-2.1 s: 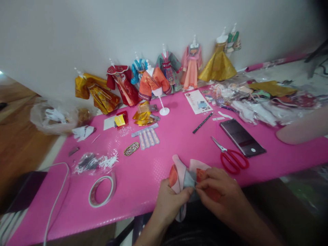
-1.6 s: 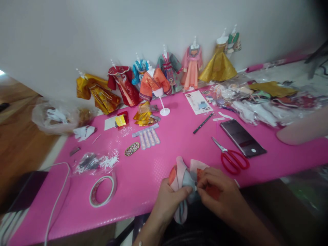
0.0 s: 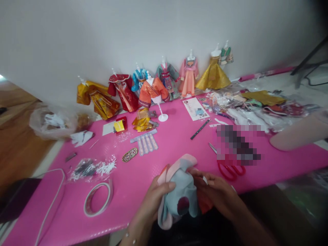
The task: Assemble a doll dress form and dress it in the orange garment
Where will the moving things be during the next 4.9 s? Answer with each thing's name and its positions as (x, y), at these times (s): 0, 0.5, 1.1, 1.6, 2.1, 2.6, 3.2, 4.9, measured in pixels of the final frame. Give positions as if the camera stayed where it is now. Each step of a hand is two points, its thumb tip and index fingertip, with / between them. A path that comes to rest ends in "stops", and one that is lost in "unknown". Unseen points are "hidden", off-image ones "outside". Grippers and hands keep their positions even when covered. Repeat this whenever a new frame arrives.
orange and teal skirt fabric: (181, 189) (181, 189) (169, 190) (172, 184) (173, 180) (177, 176) (176, 172) (169, 177)
small white tape backing strip: (205, 180) (208, 183) (191, 193) (195, 188) (188, 187) (194, 184) (195, 183) hidden
left hand: (176, 183)/(177, 168) (174, 182)/(176, 172) (160, 171)/(161, 172) (159, 169)/(161, 167) (160, 171)/(160, 166) (165, 182)/(167, 177) (164, 184)/(170, 182) (177, 205)/(178, 202)
right hand: (206, 182)/(205, 187) (209, 184)/(211, 191) (194, 192)/(189, 191) (200, 187)/(199, 191) (192, 185)/(186, 184) (198, 183)/(190, 178) (200, 182)/(196, 184) unknown

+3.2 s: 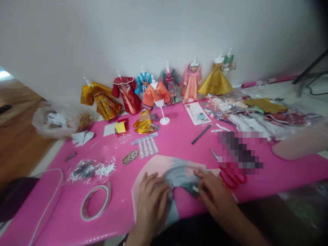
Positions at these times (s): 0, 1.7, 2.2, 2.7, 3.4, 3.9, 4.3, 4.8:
orange and teal skirt fabric: (177, 178) (169, 182) hidden hidden (172, 180) (171, 181) (175, 187) (174, 195)
left hand: (164, 189)/(170, 187) (177, 212)/(178, 209) (102, 176)/(108, 175) (101, 173)/(105, 176) (177, 207)/(171, 198) (160, 208)/(165, 207) (162, 198)/(163, 204) (173, 211)/(166, 197)

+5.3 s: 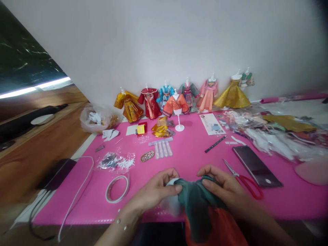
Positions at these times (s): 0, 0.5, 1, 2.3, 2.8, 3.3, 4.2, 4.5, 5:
orange and teal skirt fabric: (199, 208) (191, 195) (187, 182) hidden hidden hidden (203, 192) stops
white doll dress form: (177, 111) (177, 111) (177, 111) (175, 111) (178, 121) (182, 135) (185, 148) stops
orange wide-sleeved doll top: (176, 105) (176, 105) (176, 105) (173, 105) (176, 114) (180, 128) (183, 142) (182, 143) (180, 144)
left hand: (185, 188)/(177, 186) (189, 193)/(178, 188) (183, 182)/(177, 179) unknown
right hand: (201, 179)/(197, 178) (196, 180)/(193, 173) (194, 173)/(187, 165) (177, 110)/(176, 108) unknown

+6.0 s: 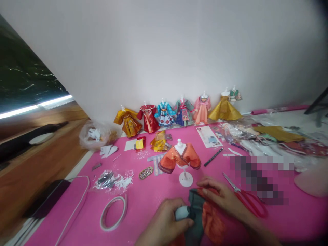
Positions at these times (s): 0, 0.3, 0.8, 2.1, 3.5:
orange and teal skirt fabric: (201, 219) (198, 219) (188, 217) (193, 210) (193, 210)
white doll dress form: (182, 165) (182, 165) (182, 165) (186, 154) (176, 167)
orange wide-sleeved doll top: (179, 159) (179, 159) (179, 159) (192, 150) (187, 146)
left hand: (190, 225)/(184, 222) (186, 220)/(182, 219) (171, 201)/(170, 200) (182, 158)/(185, 160) (180, 167)/(188, 172)
right hand: (201, 190)/(196, 188) (200, 193)/(194, 191) (203, 191)/(199, 190) (202, 144)/(196, 147) (187, 139)/(186, 138)

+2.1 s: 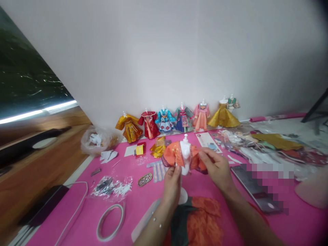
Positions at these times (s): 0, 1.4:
white doll dress form: (185, 161) (175, 174)
left hand: (181, 165)/(184, 167) (179, 174)/(186, 179)
right hand: (200, 152)/(195, 154) (186, 145)/(186, 144)

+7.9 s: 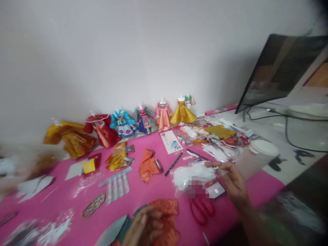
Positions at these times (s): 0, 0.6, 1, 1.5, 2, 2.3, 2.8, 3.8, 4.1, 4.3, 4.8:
clear bag of white dress form parts: (194, 176) (154, 229) (152, 237) (150, 240) (136, 236) (147, 241) (155, 235) (131, 229) (129, 230) (125, 228) (132, 229)
left hand: (147, 211)/(151, 208) (147, 243)/(145, 216) outside/(139, 230) outside/(134, 226) outside outside (119, 244)/(127, 224) (129, 228)/(131, 229) (128, 223)/(135, 226) (125, 224)/(132, 229) (131, 221)/(135, 224)
right hand: (219, 170)/(219, 173) (192, 204)/(192, 209) (173, 204)/(177, 213) (175, 203)/(174, 208) (182, 199)/(176, 192) (163, 219)/(166, 197) (163, 207)/(165, 189) (155, 239)/outside (157, 241)/outside (156, 241)/(156, 245) (158, 244)/outside

